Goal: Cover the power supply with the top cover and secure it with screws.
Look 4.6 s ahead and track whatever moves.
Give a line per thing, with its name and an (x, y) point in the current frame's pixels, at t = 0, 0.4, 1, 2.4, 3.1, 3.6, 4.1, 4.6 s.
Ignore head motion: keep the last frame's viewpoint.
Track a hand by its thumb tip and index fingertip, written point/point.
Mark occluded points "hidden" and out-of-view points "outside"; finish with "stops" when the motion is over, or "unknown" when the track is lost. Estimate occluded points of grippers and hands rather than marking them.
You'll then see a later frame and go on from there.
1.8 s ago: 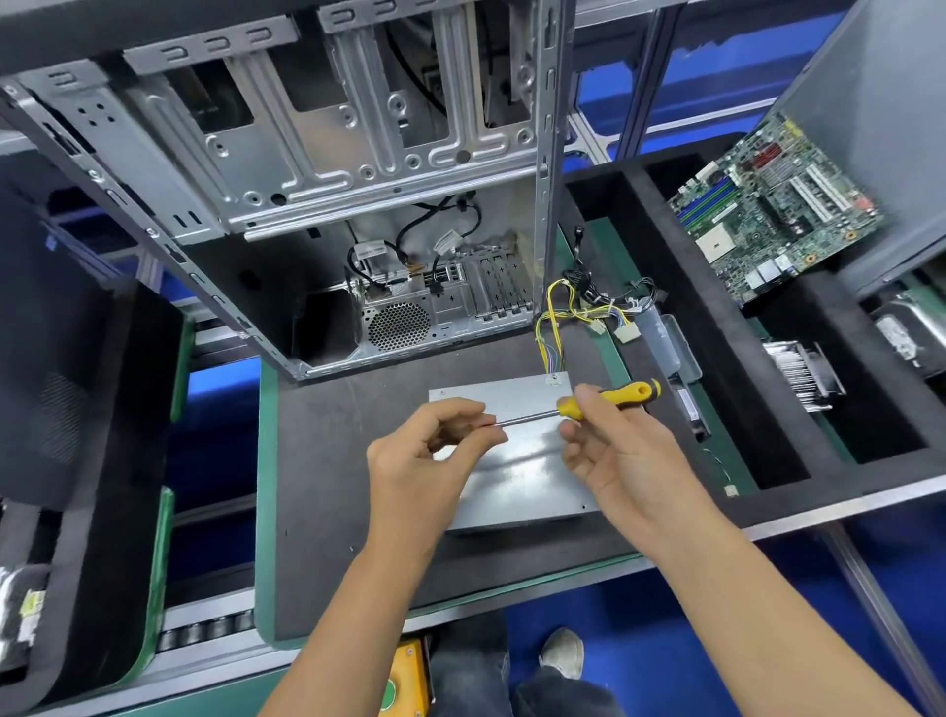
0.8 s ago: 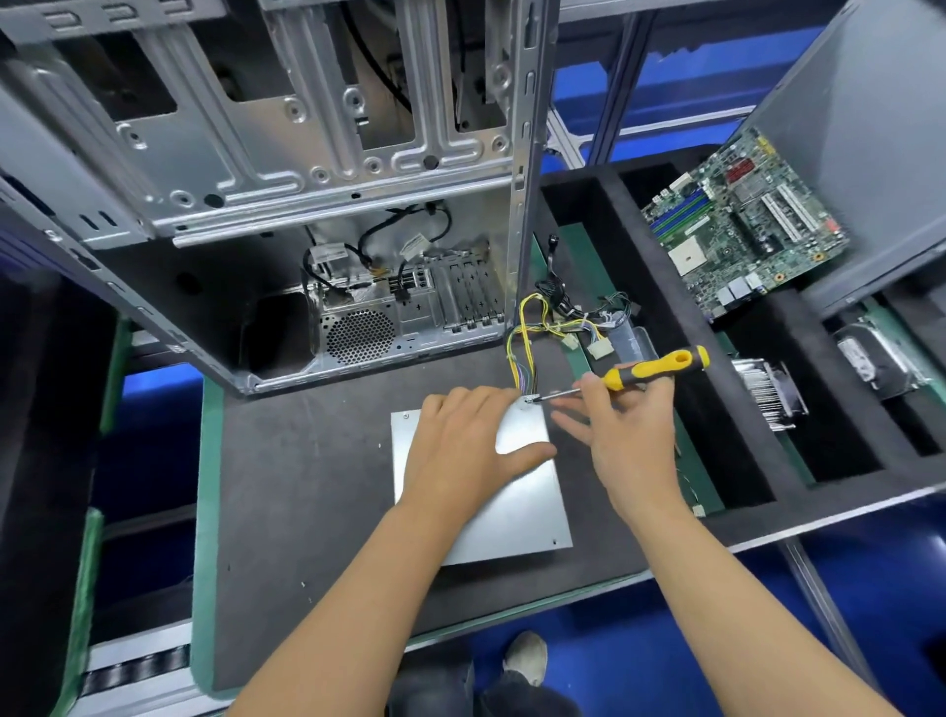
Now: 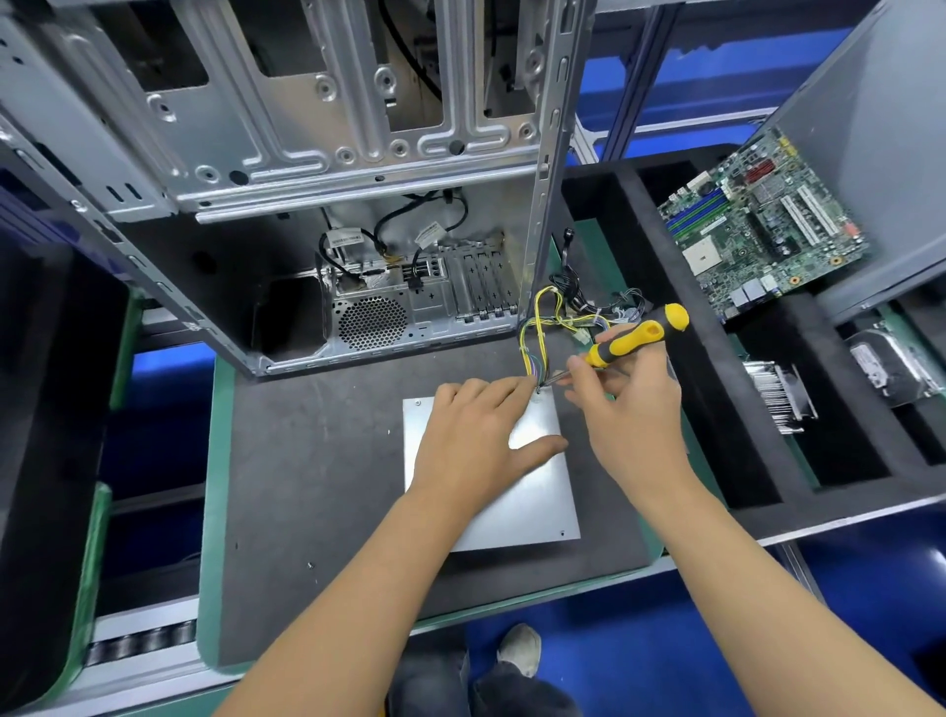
yellow and black screwdriver: (609, 350) (608, 352) (604, 354) (564, 342) (560, 348) (564, 350) (571, 355) (564, 350)
left hand: (561, 436)/(527, 380) (559, 436)/(526, 380) (561, 435)/(531, 378) (534, 395)/(527, 403) (564, 412)/(537, 384) (567, 411)/(537, 383) (567, 412)/(537, 383) (293, 470)/(300, 458)
right hand: (574, 356)/(597, 342) (574, 360)/(595, 347) (569, 365)/(585, 349) (533, 367)/(559, 341) (557, 326)/(559, 308) (572, 342)/(562, 319) (578, 321)/(570, 313) (576, 321)/(552, 324)

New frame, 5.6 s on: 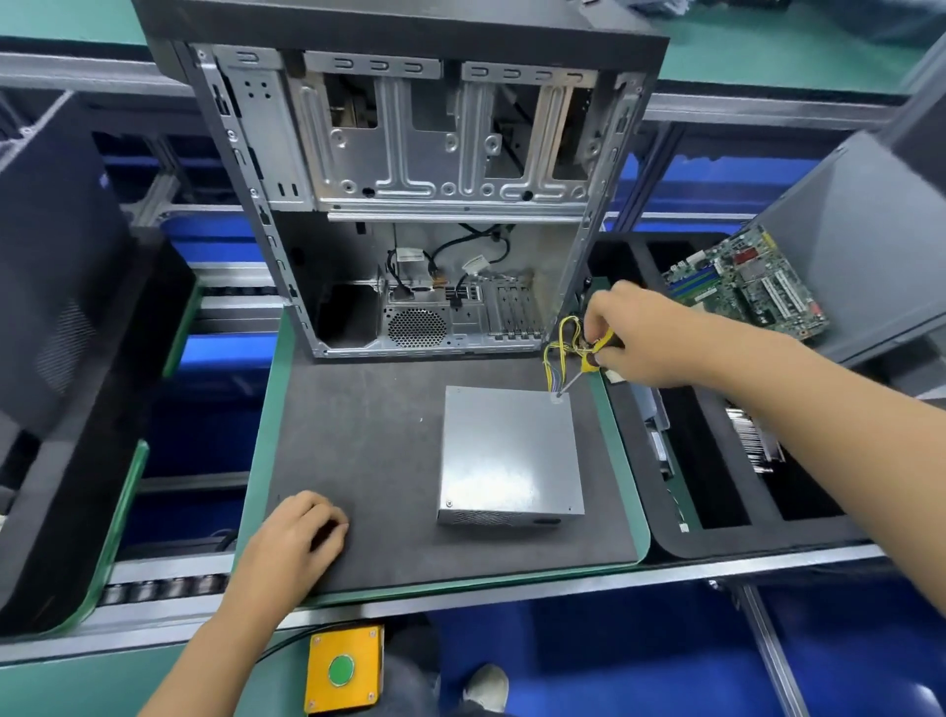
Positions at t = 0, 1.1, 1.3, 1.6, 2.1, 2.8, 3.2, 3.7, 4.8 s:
yellow and black screwdriver: (590, 362) (593, 357) (627, 342) (620, 424) (612, 438) (615, 437) (626, 429) (641, 427) (637, 465)
small silver screw: hidden hidden hidden (534, 410) (532, 423) (529, 438) (546, 433) (557, 432) hidden
left hand: (343, 524)/(341, 530) (465, 410)/(469, 399) (481, 398)/(492, 399) (523, 412)/(525, 405) (529, 432)/(524, 423) (519, 443)/(524, 432) (535, 436)/(542, 422) (545, 440)/(551, 421) (574, 513)/(584, 465)
right hand: (591, 359)/(595, 344) (567, 337)/(607, 337) (622, 331)/(648, 337) (638, 407)/(666, 440) (631, 420)/(655, 455) (628, 416)/(640, 441) (624, 407)/(618, 423) (613, 409)/(616, 418) (595, 484)/(619, 460)

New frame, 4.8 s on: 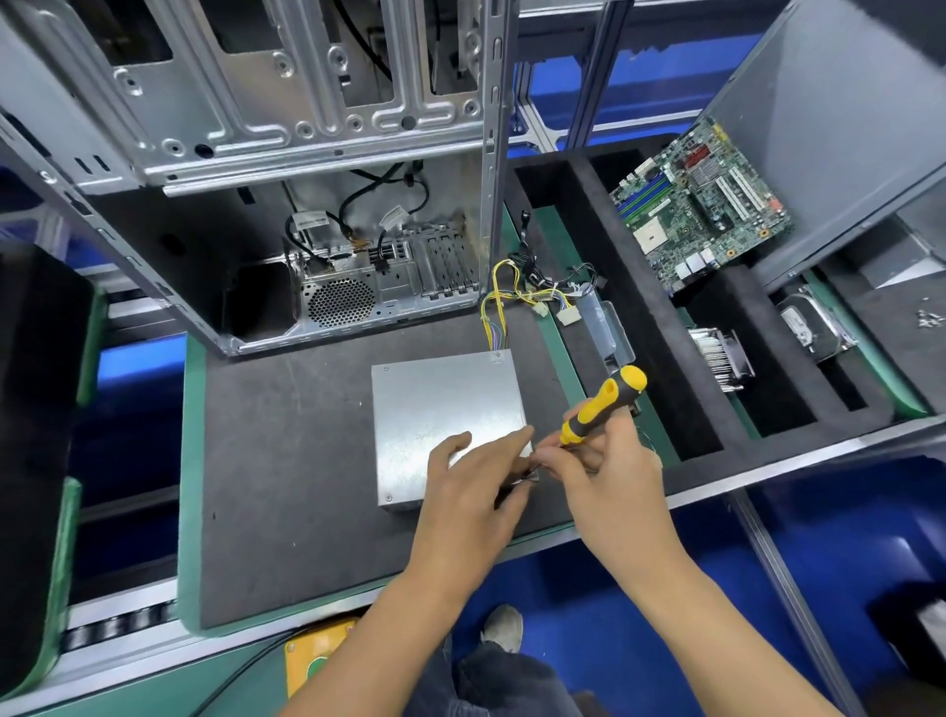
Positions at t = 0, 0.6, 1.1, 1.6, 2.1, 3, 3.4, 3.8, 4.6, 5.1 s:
yellow and black screwdriver: (582, 423) (554, 439) (558, 449) (539, 448) (542, 455) (546, 458) (537, 435) (528, 436) (547, 451) (541, 436)
left hand: (528, 480)/(530, 429) (517, 471)/(527, 433) (530, 474)/(527, 442) (526, 470)/(523, 444) (526, 475)/(527, 446) (536, 486)/(530, 450) (554, 458)/(542, 453) (551, 452)/(528, 441) (574, 466)/(557, 440) (563, 451)/(550, 401)
right hand: (542, 449)/(560, 422) (515, 462)/(542, 445) (569, 434)/(540, 422) (568, 433)/(545, 421) (556, 446)/(528, 435) (523, 440)/(525, 414) (501, 451)/(523, 407) (537, 450)/(517, 417) (550, 392)/(566, 386) (547, 434)/(515, 391)

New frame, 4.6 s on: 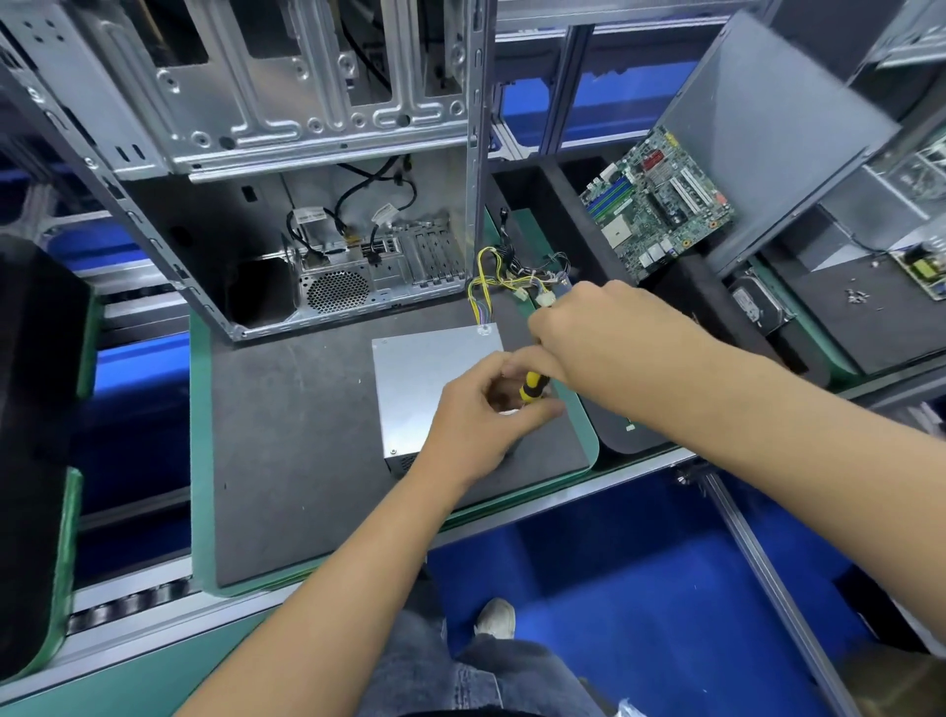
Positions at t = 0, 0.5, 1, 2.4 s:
left hand: (555, 404)/(540, 383) (546, 391)/(533, 343) (563, 407)/(542, 346) (388, 410)/(386, 430)
right hand: (532, 335)/(546, 331) (531, 369)/(504, 335) (525, 331)/(554, 326) (485, 400)/(476, 380)

